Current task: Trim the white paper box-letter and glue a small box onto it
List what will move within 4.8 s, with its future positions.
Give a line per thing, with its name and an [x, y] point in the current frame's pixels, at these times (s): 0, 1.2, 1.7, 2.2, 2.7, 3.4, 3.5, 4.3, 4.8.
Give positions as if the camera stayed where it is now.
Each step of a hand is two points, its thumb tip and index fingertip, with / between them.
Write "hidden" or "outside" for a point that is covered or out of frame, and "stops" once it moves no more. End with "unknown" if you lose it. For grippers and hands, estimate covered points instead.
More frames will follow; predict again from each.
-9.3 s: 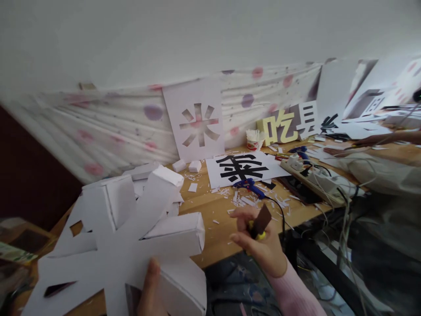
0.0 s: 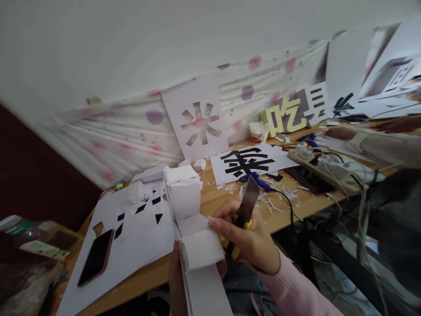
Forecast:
white paper box-letter: hidden [176, 235] [176, 233] [176, 232] [177, 231] [177, 226] [177, 225] [184, 218] [185, 220]
yellow utility knife: [242, 219] [238, 206] [240, 225] [247, 217] [236, 230] [260, 205] [251, 223] [239, 238] [266, 218]
right hand: [210, 218]/[217, 223] [238, 211]/[239, 217] [207, 228]/[210, 232] [215, 217]/[211, 212] [209, 229]/[214, 238] [237, 203]/[247, 208] [236, 220]/[241, 224] [246, 227]/[240, 232] [246, 211]/[257, 221]

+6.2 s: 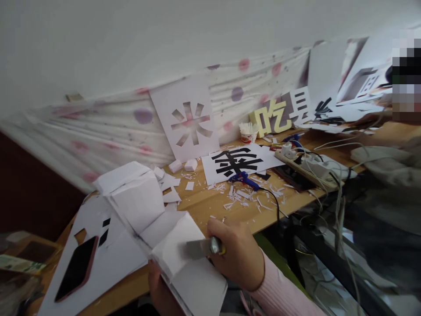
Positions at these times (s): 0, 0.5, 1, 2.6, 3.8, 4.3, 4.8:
white paper box-letter: [154, 228] [141, 232] [148, 233] [153, 231] [158, 234] [171, 227] [174, 224]
yellow utility knife: [213, 247] [207, 239] [230, 219] [213, 238] [212, 236] [233, 251] [233, 233]
right hand: [216, 242]/[211, 244] [207, 233]/[207, 235] [214, 215]/[222, 223] [213, 235]/[221, 259] [212, 241]/[208, 244] [218, 261]/[222, 262] [211, 244]/[228, 246]

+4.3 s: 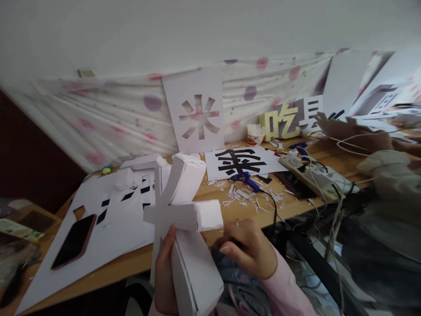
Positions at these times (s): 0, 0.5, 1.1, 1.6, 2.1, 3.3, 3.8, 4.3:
white paper box-letter: [170, 216] [172, 213] [183, 191] [182, 193] [180, 197] [188, 175] [188, 179] [189, 185]
yellow utility knife: [234, 244] [235, 227] [244, 222] [214, 184] [234, 197] [226, 191] [227, 195] [226, 197]
left hand: [179, 224]/[190, 223] [179, 224]/[193, 227] [183, 198]/[181, 207] unknown
right hand: [220, 251]/[220, 254] [215, 234]/[228, 239] [228, 202]/[229, 202] [219, 187]/[212, 186] [232, 198]/[229, 200] [216, 195]/[218, 187] [218, 198]/[218, 197] [218, 200]/[218, 197]

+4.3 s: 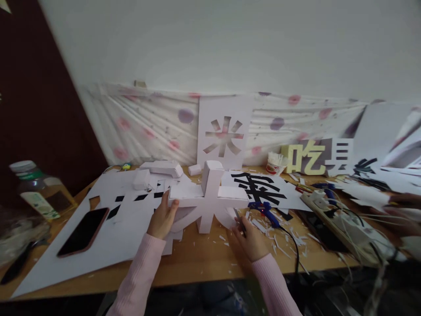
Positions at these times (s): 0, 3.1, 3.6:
white paper box-letter: [208, 202] [142, 191] hidden
left hand: [176, 197]/[170, 189] [100, 203]/[114, 196] unknown

